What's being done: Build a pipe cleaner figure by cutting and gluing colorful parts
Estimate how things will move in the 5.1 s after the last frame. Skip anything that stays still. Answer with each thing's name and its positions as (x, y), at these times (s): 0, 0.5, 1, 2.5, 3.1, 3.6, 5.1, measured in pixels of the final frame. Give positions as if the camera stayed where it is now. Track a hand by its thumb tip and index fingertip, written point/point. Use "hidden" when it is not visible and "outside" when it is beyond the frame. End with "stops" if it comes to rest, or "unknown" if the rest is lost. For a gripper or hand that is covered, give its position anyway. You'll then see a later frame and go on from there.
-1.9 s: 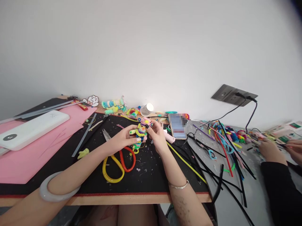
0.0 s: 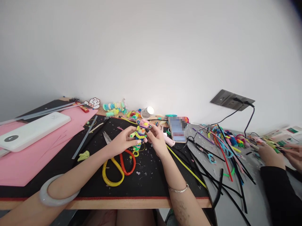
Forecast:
multicolored pipe cleaner figure: (141, 132) (140, 131) (127, 120) (125, 124) stops
small pink pipe cleaner piece: hidden hidden (142, 141) (139, 133) (142, 143) (141, 134) (140, 134)
left hand: (142, 140)/(142, 132) (141, 138)/(141, 130) (129, 124)/(125, 118) (136, 132)/(132, 138) (140, 144)/(140, 150) (137, 134)/(137, 134) (137, 135)/(137, 136)
right hand: (147, 130)/(145, 125) (150, 128)/(147, 122) (149, 132)/(148, 136) (143, 132)/(144, 136) (140, 137)/(145, 142) (146, 130)/(146, 137) (144, 131)/(144, 139)

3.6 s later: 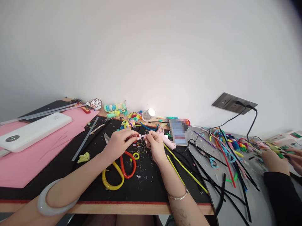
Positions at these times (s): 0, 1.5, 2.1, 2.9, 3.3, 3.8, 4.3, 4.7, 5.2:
small pink pipe cleaner piece: (142, 136) (141, 137) (141, 143) (140, 141) (140, 141) (141, 138) (140, 143) (139, 143) (140, 138)
left hand: (138, 137)/(138, 137) (138, 137)/(138, 139) (139, 142)/(139, 148) (140, 140)/(134, 148) (142, 140)/(135, 150) (141, 139)/(137, 145) (140, 141)/(136, 148) (139, 142)/(133, 150) (140, 138)/(136, 145)
right hand: (148, 132)/(147, 140) (146, 133)/(145, 141) (142, 138)/(146, 145) (141, 137)/(144, 146) (144, 134)/(144, 143) (144, 135)/(145, 143) (141, 137)/(143, 145) stops

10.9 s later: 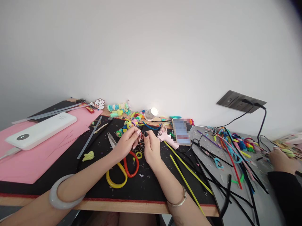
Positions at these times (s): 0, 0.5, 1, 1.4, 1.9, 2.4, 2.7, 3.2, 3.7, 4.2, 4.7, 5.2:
small pink pipe cleaner piece: (139, 131) (130, 124) (132, 124) (132, 125) (135, 127) (137, 128) (138, 130) (141, 136) (141, 138) (141, 137) (139, 136) (132, 128)
small red cutter: hidden (135, 134) (135, 135) (138, 136) (155, 126) (154, 129) (154, 131) (149, 134) (148, 134) (149, 134) (148, 136) (140, 151)
left hand: (141, 130)/(139, 137) (132, 124)/(130, 128) (132, 124)/(130, 124) (133, 124)/(133, 125) (135, 126)/(135, 125) (136, 128)/(137, 126) (138, 130)/(136, 127) (141, 136)/(140, 133) (142, 138)/(142, 134) (141, 137)/(141, 136) (140, 135)/(138, 141) (134, 128)/(133, 134)
right hand: (147, 135)/(144, 140) (154, 132)/(151, 136) (142, 139)/(138, 132) (144, 137)/(140, 135) (153, 132)/(154, 135) unknown

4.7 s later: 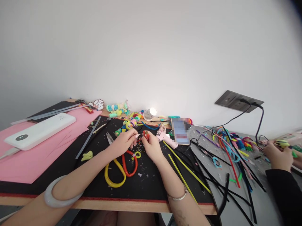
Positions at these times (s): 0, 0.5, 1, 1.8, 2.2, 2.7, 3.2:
small pink pipe cleaner piece: (138, 136) (131, 128) (132, 128) (139, 135) (140, 136) (139, 137) (137, 131)
small red cutter: (146, 136) (139, 151) (143, 142) (153, 135) stops
left hand: (138, 135)/(137, 141) (132, 128)/(132, 134) (134, 129)/(133, 135) (139, 135)/(140, 139) (140, 136)/(140, 139) (138, 136)/(139, 139) (137, 134)/(137, 136)
right hand: (143, 137)/(143, 140) (133, 158)/(132, 158) (136, 147)/(135, 146) (143, 134)/(144, 135) (142, 135)/(144, 136) (142, 134)/(143, 137) (157, 127)/(146, 129)

